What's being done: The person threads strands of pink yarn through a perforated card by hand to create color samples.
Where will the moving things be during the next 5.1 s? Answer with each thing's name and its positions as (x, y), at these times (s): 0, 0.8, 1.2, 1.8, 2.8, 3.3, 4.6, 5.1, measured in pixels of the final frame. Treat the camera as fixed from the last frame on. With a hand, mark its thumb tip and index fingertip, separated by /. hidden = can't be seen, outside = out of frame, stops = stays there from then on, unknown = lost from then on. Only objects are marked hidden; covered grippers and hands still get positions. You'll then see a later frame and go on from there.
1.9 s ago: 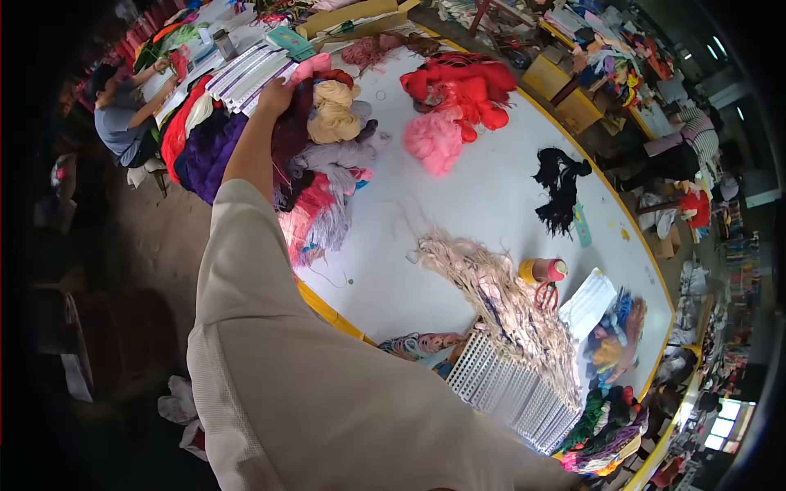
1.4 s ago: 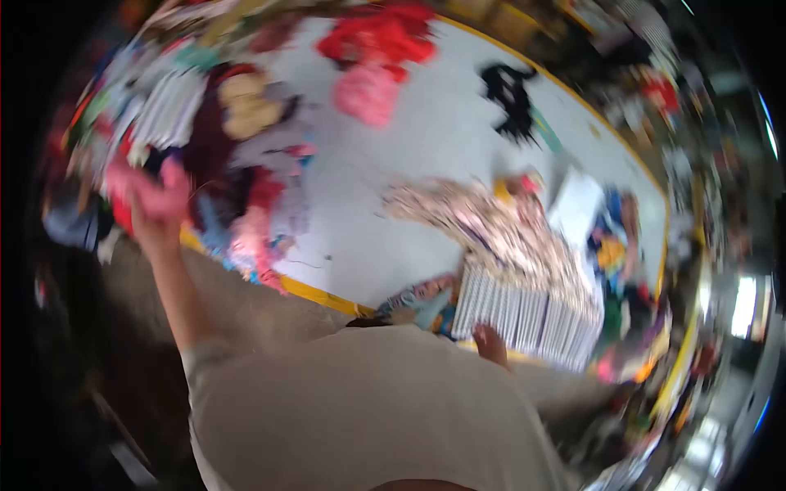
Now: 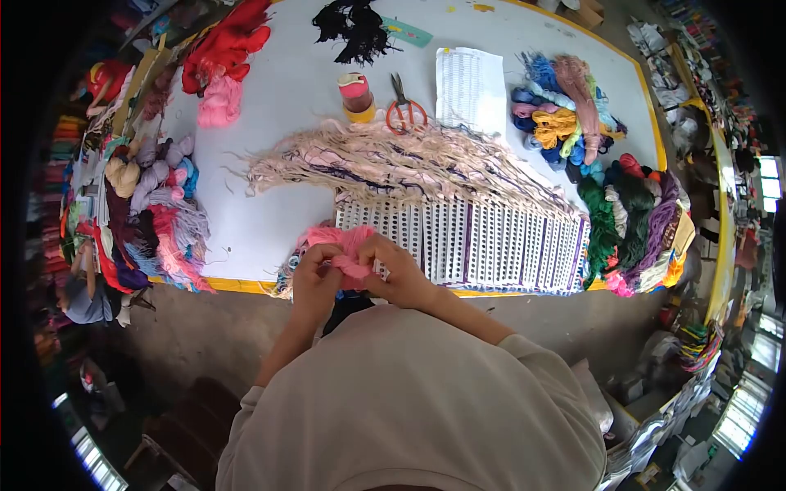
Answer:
pink yarn skein: (344, 249) (337, 227) (300, 245) (195, 256) (188, 271) (183, 269) (198, 272) (240, 233)
left hand: (338, 269)/(340, 253) (311, 232)/(314, 222) (275, 238)/(279, 229) (193, 313)/(204, 305) (173, 251)/(193, 239) (181, 259)/(193, 249) (199, 260)/(217, 251) (207, 211)/(212, 213)
right hand: (366, 276)/(365, 263) (371, 232)/(366, 217) (338, 233)/(314, 219) (201, 206)/(192, 186) (206, 262)/(208, 257) (201, 265)/(200, 261) (218, 275)/(216, 269) (379, 222)/(374, 222)

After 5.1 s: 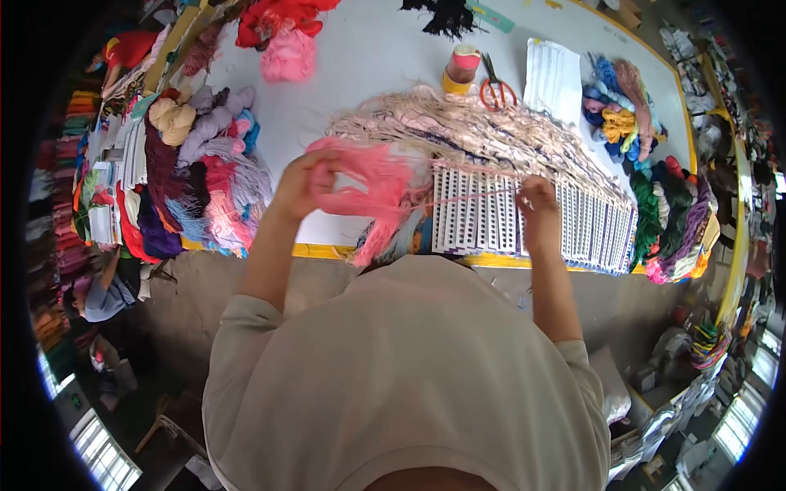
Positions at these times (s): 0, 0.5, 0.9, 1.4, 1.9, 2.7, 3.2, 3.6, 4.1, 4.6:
pink yarn skein: (371, 182) (307, 174) (363, 173) (367, 167) (371, 160) (334, 148) (381, 152) (386, 182) (377, 207) (390, 210)
pink yarn strand: (473, 196) (546, 219) (510, 179) (511, 183) (506, 180) (415, 170) hidden hidden hidden hidden
left hand: (326, 153)/(333, 156) (319, 175)/(328, 170) (437, 177)/(433, 185) (425, 174)/(424, 181) (441, 174)/(445, 179) (310, 158)/(321, 159) (397, 141)/(416, 134) (401, 171)/(425, 164) (408, 202)/(430, 192) (423, 201)/(446, 203)
right hand: (531, 187)/(527, 186) (588, 203)/(585, 200) (448, 172)/(448, 171) (447, 174)/(449, 173) (443, 175)/(442, 173) (477, 187)/(471, 176) (450, 152)/(447, 148) (438, 184)/(433, 181) (432, 214)/(427, 210) (450, 220)/(446, 213)

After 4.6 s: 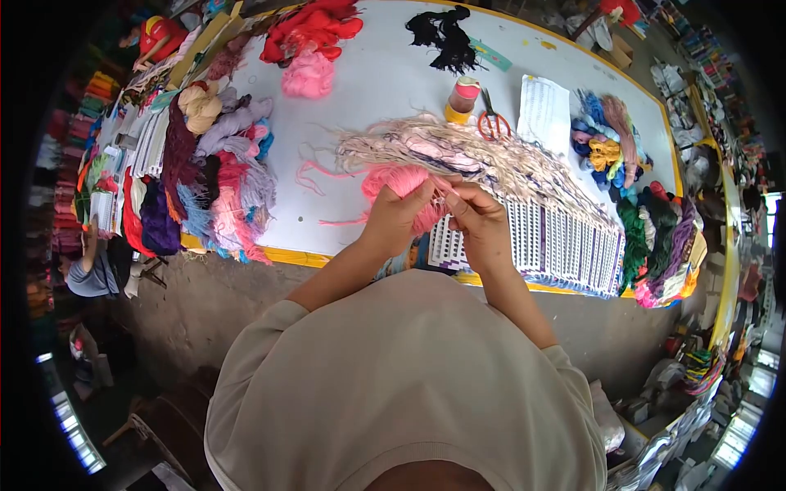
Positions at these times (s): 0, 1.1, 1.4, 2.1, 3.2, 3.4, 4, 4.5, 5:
pink yarn skein: (400, 188) (413, 163) (414, 165) (363, 181) (380, 186) (382, 183) stops
pink yarn strand: hidden hidden (452, 191) (508, 231) (509, 201) (509, 200) (429, 187) (420, 188) (420, 188)
left hand: (430, 181)/(449, 186) (445, 159)/(456, 162) (420, 150)/(426, 156) (400, 180)/(399, 186) (428, 190)/(428, 198) (431, 188)/(431, 193) (382, 167)/(382, 173) (363, 160)/(369, 169) (365, 160)/(374, 164)
right hand: (452, 201)/(448, 195) (463, 166)/(457, 167) (480, 175)/(474, 179) (510, 188)/(507, 193) (452, 193)/(451, 194) (452, 193)/(449, 193) (446, 199)/(451, 191) (443, 201)/(446, 189) (444, 207)/(449, 188)

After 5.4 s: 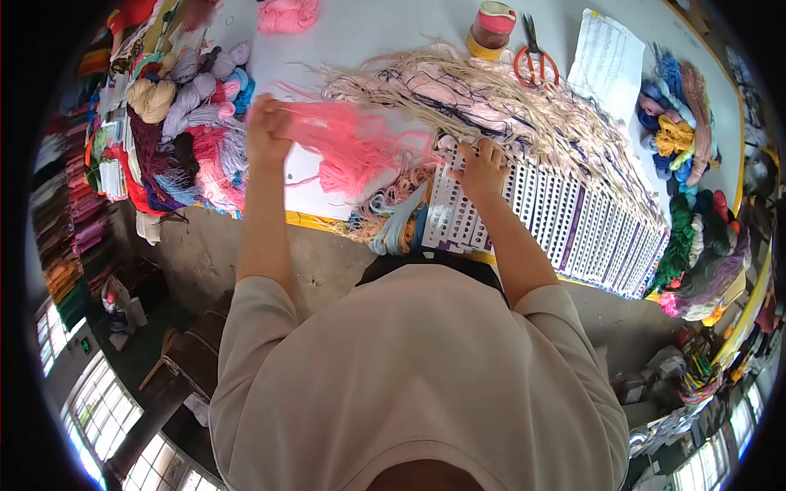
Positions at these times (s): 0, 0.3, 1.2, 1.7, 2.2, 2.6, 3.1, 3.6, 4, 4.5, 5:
pink yarn skein: (338, 144) (314, 158) (297, 262) (297, 276) (327, 194) (313, 152) (359, 137) (362, 133) (376, 133) (337, 132) (359, 171)
pink yarn strand: hidden hidden hidden hidden (472, 213) (592, 240) (555, 180) (555, 174) (550, 172) (432, 148) hidden
left hand: (261, 98)/(268, 95) (257, 120)/(275, 124) (297, 248)/(339, 241) (321, 287)/(356, 257) (276, 152)/(277, 159) (256, 139)/(265, 133) (466, 155)/(460, 163) (446, 148)/(444, 153) (466, 166)/(469, 171) (280, 120)/(283, 126) (400, 154)/(435, 144)
right hand: (454, 173)/(464, 151) (456, 174)/(461, 148) (368, 251)/(359, 247) (367, 260)/(362, 257) (568, 250)/(558, 243) (658, 264)/(657, 268) (476, 156)/(476, 155) (476, 155)/(477, 153) (471, 161)/(470, 150) (471, 171)/(478, 155) (442, 179)/(442, 167)

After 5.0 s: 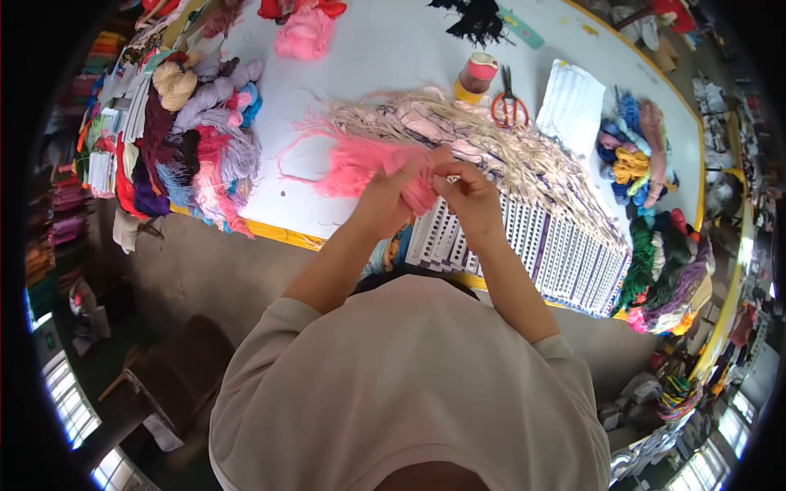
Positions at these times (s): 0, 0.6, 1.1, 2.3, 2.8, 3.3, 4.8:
pink yarn skein: (375, 168) (361, 224) (390, 213) (413, 170) (394, 172) (395, 162) (374, 155)
pink yarn strand: hidden hidden (444, 227) (545, 212) (548, 219) (534, 195) (425, 167)
left hand: (411, 156)/(436, 154) (402, 219)/(430, 213) (419, 195)/(439, 201) (472, 203)/(466, 211) (382, 151)/(389, 148) (460, 182)/(455, 187) (343, 124)/(350, 122)
right hand: (439, 181)/(439, 173) (424, 232)/(423, 227) (460, 241)/(455, 241) (483, 206)/(483, 197) (622, 221)/(617, 218) (465, 185)/(467, 183) (455, 198)/(462, 190)

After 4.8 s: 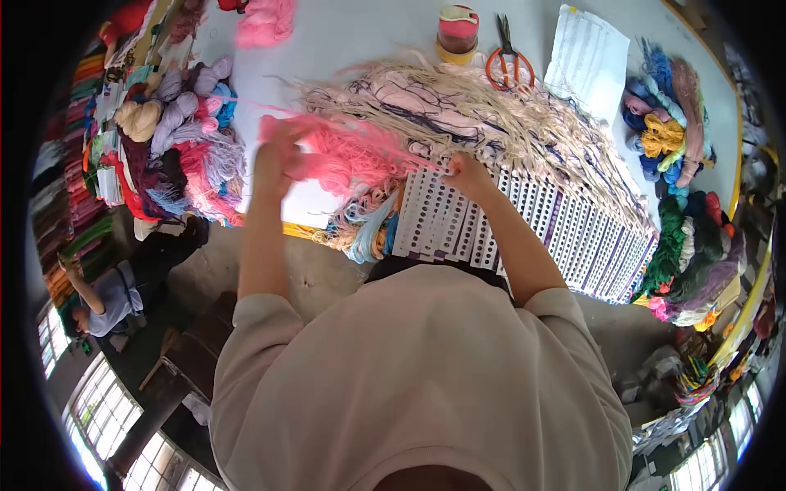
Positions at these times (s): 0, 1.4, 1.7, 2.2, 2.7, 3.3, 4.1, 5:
pink yarn skein: (332, 155) (336, 194) (319, 167) (365, 157) (362, 153) (360, 152) (325, 217) (301, 277)
pink yarn strand: hidden (490, 225) (580, 258) (549, 194) (548, 198) (436, 161) hidden hidden
left hand: (290, 129)/(299, 124) (276, 169)/(278, 167) (248, 161)/(258, 151) (458, 171)/(452, 175) (443, 160)/(442, 167) (376, 138)/(380, 145) (375, 208)/(417, 195) (355, 279)/(387, 282)
right hand: (444, 180)/(454, 169) (604, 267)/(591, 267) (661, 298)/(660, 293) (470, 165)/(471, 165) (466, 169)/(469, 171) (461, 182)/(470, 171) (407, 227)/(408, 218) (406, 292)/(402, 292)

